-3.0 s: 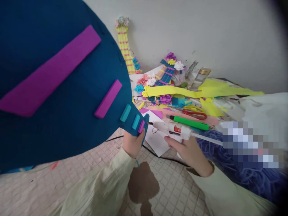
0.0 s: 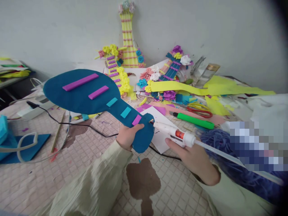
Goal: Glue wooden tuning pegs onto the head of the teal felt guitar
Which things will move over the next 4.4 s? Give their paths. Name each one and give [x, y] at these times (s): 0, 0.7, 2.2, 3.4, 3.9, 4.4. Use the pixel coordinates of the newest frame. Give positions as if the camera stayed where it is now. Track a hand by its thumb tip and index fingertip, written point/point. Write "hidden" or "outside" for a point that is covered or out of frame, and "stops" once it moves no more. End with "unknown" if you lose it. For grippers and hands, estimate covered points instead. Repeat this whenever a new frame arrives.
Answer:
teal felt guitar: [101, 99] [99, 98] [102, 100] [97, 89] [94, 87] [105, 102]
white hot glue gun: [176, 134] [172, 137] [178, 134] hidden hidden [193, 131]
left hand: [145, 123]/[143, 119] [146, 124]/[140, 116] [144, 124]/[140, 118] [143, 126]/[140, 114] [141, 125]/[139, 113] [139, 121]/[135, 114]
right hand: [168, 139]/[166, 138] [166, 141]/[171, 149] [169, 140]/[164, 135] unknown

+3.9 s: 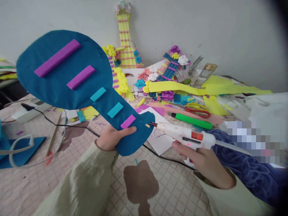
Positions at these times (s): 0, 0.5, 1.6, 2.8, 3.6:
teal felt guitar: [89, 89] [100, 103] [85, 108] [107, 115] [106, 116]
white hot glue gun: hidden [191, 133] [145, 112] [146, 115] [142, 117]
small wooden peg: [148, 126] [143, 120] [116, 105] [144, 123] [144, 126]
left hand: [138, 127]/[135, 115] [136, 123]/[132, 115] [111, 113]/[114, 104] [136, 128]/[137, 121] [137, 129]/[139, 121]

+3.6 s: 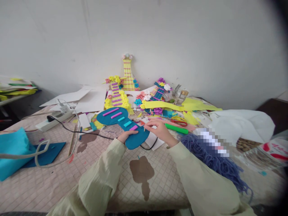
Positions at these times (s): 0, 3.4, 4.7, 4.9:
teal felt guitar: [122, 122] [142, 120] [140, 119] [140, 119]
white hot glue gun: [144, 121] [113, 138] stops
green utility knife: [176, 129] [176, 129] [169, 125] [168, 125]
small wooden peg: [144, 128] [155, 131] stops
left hand: [140, 131]/[140, 127] [113, 163]/[111, 151] [148, 145]/[149, 129] [147, 144]/[148, 128]
right hand: [145, 126]/[145, 128] [183, 139]/[181, 139] [171, 127]/[168, 123] [171, 128]/[168, 123]

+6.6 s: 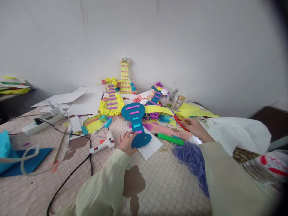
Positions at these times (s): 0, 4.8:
teal felt guitar: [136, 122] [140, 128]
red and yellow scissors: [180, 122] [158, 132]
left hand: [134, 147]/[139, 133] [146, 153]/[140, 139]
right hand: [180, 123]/[179, 122] [156, 126]/[152, 130]

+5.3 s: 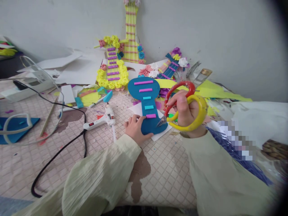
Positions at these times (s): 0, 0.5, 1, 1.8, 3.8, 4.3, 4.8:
red and yellow scissors: [179, 109] [179, 112] [177, 113] [175, 110] [189, 111] [198, 103] [212, 113]
left hand: [152, 134]/[146, 117] [152, 135]/[146, 117] [153, 134]/[146, 117] [153, 135]/[146, 118] [154, 134]/[155, 128] [154, 136]/[153, 126] [153, 137]/[154, 126]
right hand: [180, 97]/[170, 106] [177, 101]/[168, 111] [174, 105]/[167, 113] [172, 102]/[165, 111] [186, 97]/[172, 110] [197, 83]/[199, 102] [215, 113]/[215, 106]

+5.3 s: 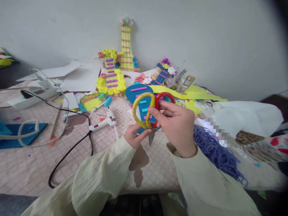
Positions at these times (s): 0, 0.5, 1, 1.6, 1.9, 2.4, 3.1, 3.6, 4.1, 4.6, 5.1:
red and yellow scissors: [153, 114] [150, 115] [168, 98] [171, 104] [169, 105] [167, 106] [165, 109] [164, 110] [200, 93] [178, 100] [178, 105]
left hand: [151, 133]/[154, 126] [148, 128]/[151, 127] [146, 120]/[150, 119] [150, 133]/[151, 127] [150, 133]/[151, 127] [149, 133]/[151, 127] [150, 133]/[151, 127] [149, 132]/[151, 127] [150, 133]/[152, 126] [147, 133]/[138, 115] [145, 126]/[137, 113]
right hand: [150, 111]/[152, 108] [168, 101]/[150, 101] [175, 88]/[166, 87] [180, 101]/[174, 98] [179, 101]/[170, 99] [182, 101]/[169, 100] [181, 102]/[166, 104] [178, 105]/[163, 107] [229, 87]/[207, 83] [187, 100]/[185, 96] [182, 100]/[179, 100]

